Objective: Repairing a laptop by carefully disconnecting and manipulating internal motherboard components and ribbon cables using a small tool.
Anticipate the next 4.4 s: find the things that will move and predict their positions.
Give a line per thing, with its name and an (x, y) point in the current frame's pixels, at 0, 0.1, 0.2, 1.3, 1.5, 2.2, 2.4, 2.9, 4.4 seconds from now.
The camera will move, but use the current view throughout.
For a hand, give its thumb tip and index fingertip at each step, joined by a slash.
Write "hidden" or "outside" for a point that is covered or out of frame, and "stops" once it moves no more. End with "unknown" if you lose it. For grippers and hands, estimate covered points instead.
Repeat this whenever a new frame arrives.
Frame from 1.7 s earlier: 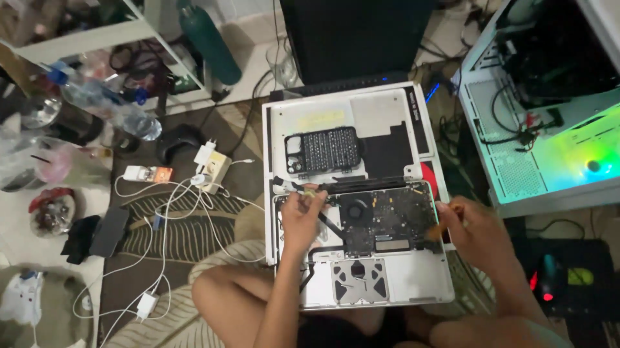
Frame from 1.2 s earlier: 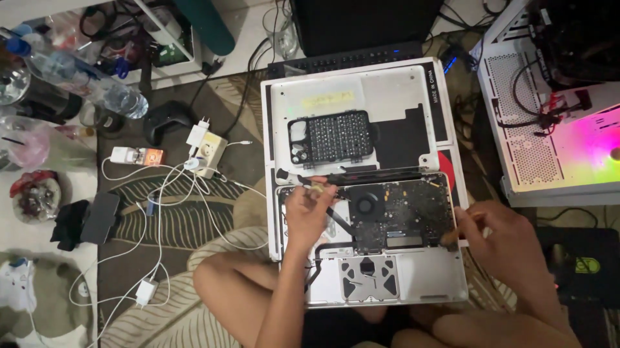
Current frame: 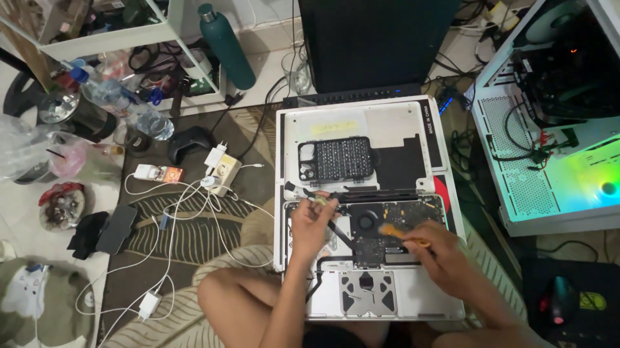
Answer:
small orange-handled brush: (405, 237) (405, 248) (402, 242) (384, 260) (378, 239) (393, 249) (392, 240) (390, 249) (387, 249)
right hand: (411, 249)/(406, 245) (412, 253)/(409, 251) (410, 251)/(406, 248) (393, 252)/(390, 259) (389, 248)/(384, 250) (399, 242)/(399, 245) (403, 237)/(397, 237) (401, 242)/(394, 249) (400, 243)/(393, 252)

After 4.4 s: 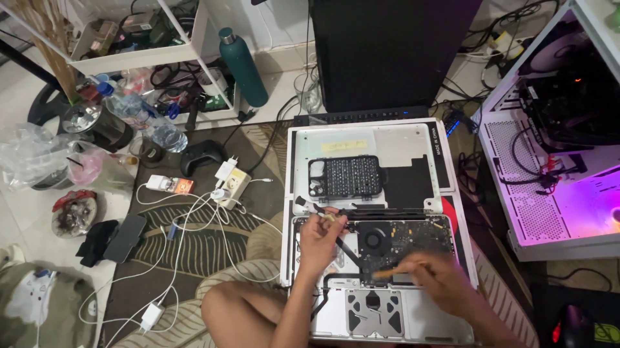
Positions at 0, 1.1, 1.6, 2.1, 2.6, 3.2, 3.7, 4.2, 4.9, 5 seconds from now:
small orange-handled brush: (397, 271) (391, 264) (390, 263) (389, 267) (391, 266) (392, 267) (386, 264) (388, 273) (385, 278) (385, 280)
right hand: (411, 266)/(403, 275) (399, 269)/(388, 270) (399, 268)/(388, 266) (397, 270)/(388, 272) (399, 273)/(388, 272) (401, 272)/(393, 272) (397, 273)/(389, 279) (393, 275)/(388, 282) (389, 282)/(382, 287) (391, 280)/(383, 287)

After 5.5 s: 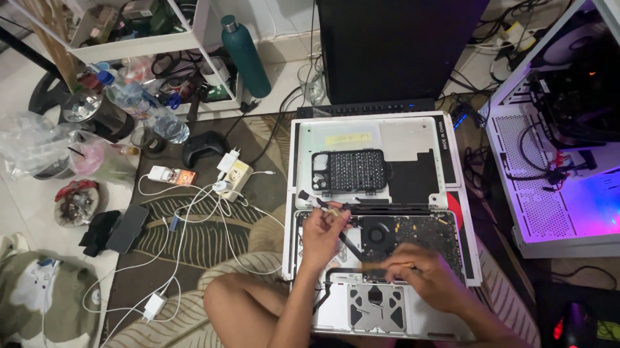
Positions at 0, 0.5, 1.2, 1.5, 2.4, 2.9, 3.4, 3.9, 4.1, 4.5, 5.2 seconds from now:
small orange-handled brush: (387, 266) (385, 269) (388, 268) (395, 273) (398, 264) (403, 266) (405, 257) (401, 265) (401, 275) (404, 260) (400, 271)
right hand: (394, 270)/(383, 271) (390, 274)/(382, 279) (395, 273)/(387, 273) (400, 270)/(398, 278) (409, 264)/(399, 269) (413, 261)/(405, 271) (417, 251)/(409, 262) (414, 254)/(404, 267) (406, 264)/(400, 275) (419, 253)/(405, 256) (408, 259)/(399, 270)

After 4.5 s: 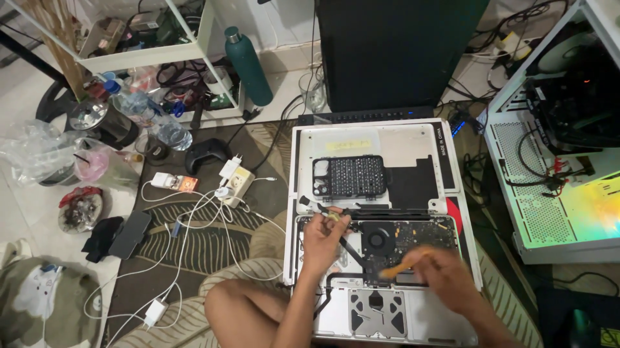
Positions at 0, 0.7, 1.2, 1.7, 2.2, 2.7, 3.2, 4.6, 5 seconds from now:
right hand: (418, 259)/(404, 262) (408, 265)/(399, 276) (407, 261)/(396, 272) (411, 260)/(402, 267) (412, 257)/(399, 266) (406, 262)/(396, 269) (410, 262)/(397, 268) (418, 256)/(403, 257) (417, 254)/(403, 257)

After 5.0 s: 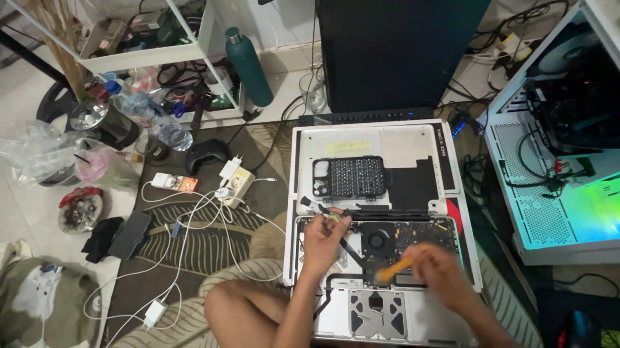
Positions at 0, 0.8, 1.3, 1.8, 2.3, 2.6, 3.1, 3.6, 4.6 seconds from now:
small orange-handled brush: (400, 265) (402, 271) (400, 271) (399, 275) (398, 262) (394, 274) (399, 278) (392, 278) (400, 257)
black ribbon cable with small circuit board: (333, 217) (333, 217) (333, 217) (332, 218) (333, 218) (336, 223) (348, 237) (352, 240) (338, 225)
left hand: (347, 221)/(344, 215) (347, 222)/(343, 215) (347, 222)/(344, 215) (346, 222)/(344, 216) (347, 223)/(343, 217) (349, 228)/(346, 221) (362, 250)/(345, 254) (363, 249)/(345, 256) (354, 230)/(353, 222)
right hand: (418, 254)/(403, 257) (417, 256)/(402, 262) (415, 259)/(403, 262) (411, 263)/(398, 270) (419, 256)/(404, 258) (403, 270)/(394, 277) (407, 276)/(398, 278) (399, 285)/(391, 281) (410, 261)/(403, 259)

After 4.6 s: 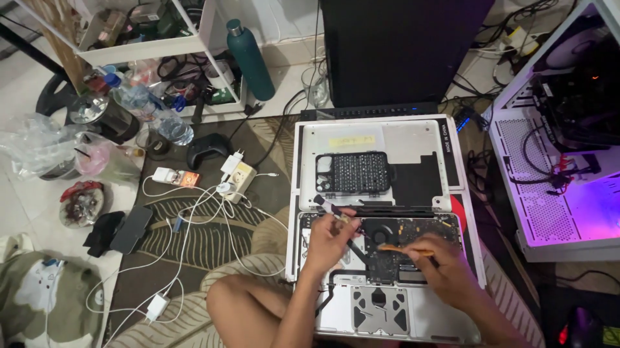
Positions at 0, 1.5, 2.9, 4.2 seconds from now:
small orange-handled brush: (404, 250) (417, 240) (428, 227) (462, 251)
right hand: (414, 255)/(407, 253) (429, 230)/(421, 238) (442, 226)/(434, 232) (480, 240)/(466, 250)

